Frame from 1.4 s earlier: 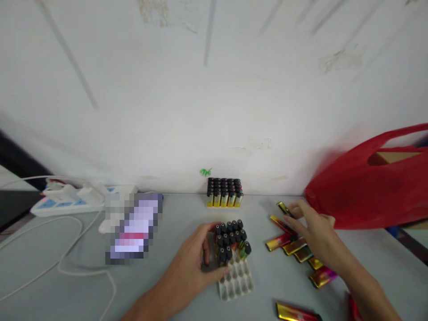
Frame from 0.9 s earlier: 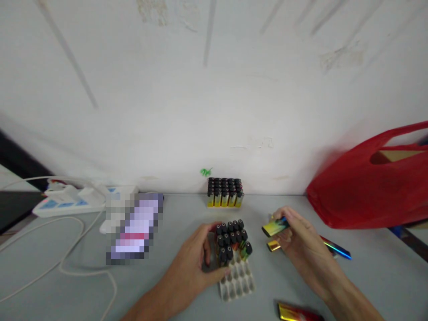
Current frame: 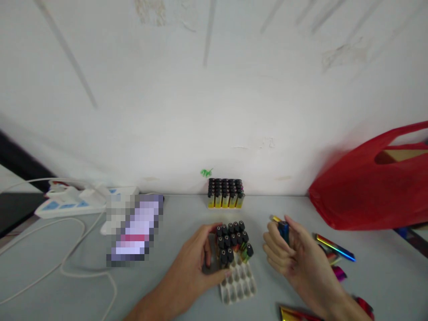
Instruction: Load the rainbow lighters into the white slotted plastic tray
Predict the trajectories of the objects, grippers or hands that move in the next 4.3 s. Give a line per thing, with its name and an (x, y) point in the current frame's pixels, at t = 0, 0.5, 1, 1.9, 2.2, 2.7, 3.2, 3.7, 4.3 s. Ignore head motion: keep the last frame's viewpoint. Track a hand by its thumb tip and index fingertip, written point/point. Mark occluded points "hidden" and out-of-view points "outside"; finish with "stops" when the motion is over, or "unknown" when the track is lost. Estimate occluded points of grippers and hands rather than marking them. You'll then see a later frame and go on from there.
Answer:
blue-green-gold metallic lighter: (284, 234) (276, 236) (278, 241) (270, 257) (239, 267) (237, 259) (237, 257) stops
right hand: (282, 215)/(289, 251) (273, 220)/(271, 244) (271, 223)/(283, 258) (263, 252)/(255, 248) (242, 271)/(242, 266) (243, 268)/(234, 255) (242, 266)/(237, 255) (269, 233)/(263, 230) (276, 222)/(281, 225)

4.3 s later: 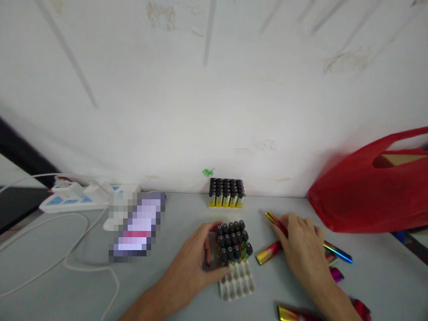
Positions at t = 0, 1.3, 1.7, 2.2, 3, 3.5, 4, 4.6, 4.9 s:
red-gold metallic lighter: (278, 224) (277, 241) (279, 237) (277, 240) (271, 240) (260, 261) (245, 256) (243, 252) (243, 252)
right hand: (275, 223)/(281, 226) (270, 225)/(281, 257) (273, 222)/(280, 254) (272, 223)/(277, 255) (272, 220)/(262, 247) (272, 250)/(253, 255) (244, 262)/(236, 250) (270, 251)/(260, 245) (261, 253)/(262, 252)

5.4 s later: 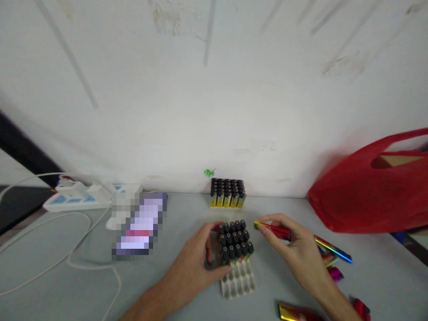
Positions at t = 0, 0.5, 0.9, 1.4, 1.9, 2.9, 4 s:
red-gold metallic lighter: (273, 230) (292, 222) (274, 229) (281, 236) (274, 242) (276, 235) (279, 241)
left hand: (228, 269)/(224, 229) (226, 270)/(223, 229) (226, 271)/(224, 228) (227, 267)/(223, 228) (227, 267)/(223, 228) (229, 316)/(223, 219) (231, 306)/(219, 218)
right hand: (261, 227)/(260, 224) (281, 217)/(282, 236) (269, 223)/(267, 244) (275, 219)/(270, 250) (271, 222)/(260, 257) (273, 218)/(273, 246) (271, 229)/(275, 257)

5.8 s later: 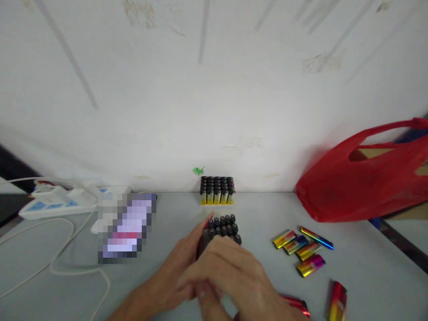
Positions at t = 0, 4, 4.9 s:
red-gold metallic lighter: (294, 305) (294, 305) (277, 271)

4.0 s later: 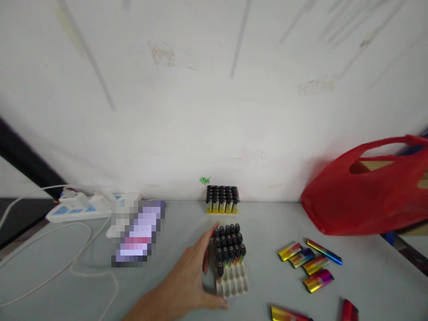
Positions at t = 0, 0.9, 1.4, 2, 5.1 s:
red-gold metallic lighter: (291, 315) (282, 287) (277, 271) (265, 222) (276, 224)

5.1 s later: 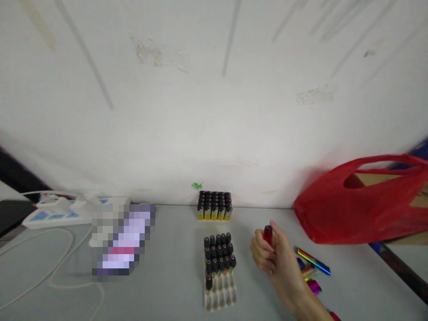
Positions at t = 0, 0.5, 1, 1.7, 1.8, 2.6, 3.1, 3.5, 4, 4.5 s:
red-gold metallic lighter: (268, 236) (269, 239) (267, 240) (262, 246) (261, 245) (245, 252) (214, 314) (214, 311) (225, 291) (221, 289)
right hand: (269, 220)/(270, 251) (269, 221)/(272, 253) (266, 224)/(272, 255) (259, 234)/(264, 262) (258, 231)/(264, 261) (244, 256)/(239, 254) outside/(209, 320) outside/(206, 316) (217, 308)/(217, 292) (218, 305)/(214, 288)

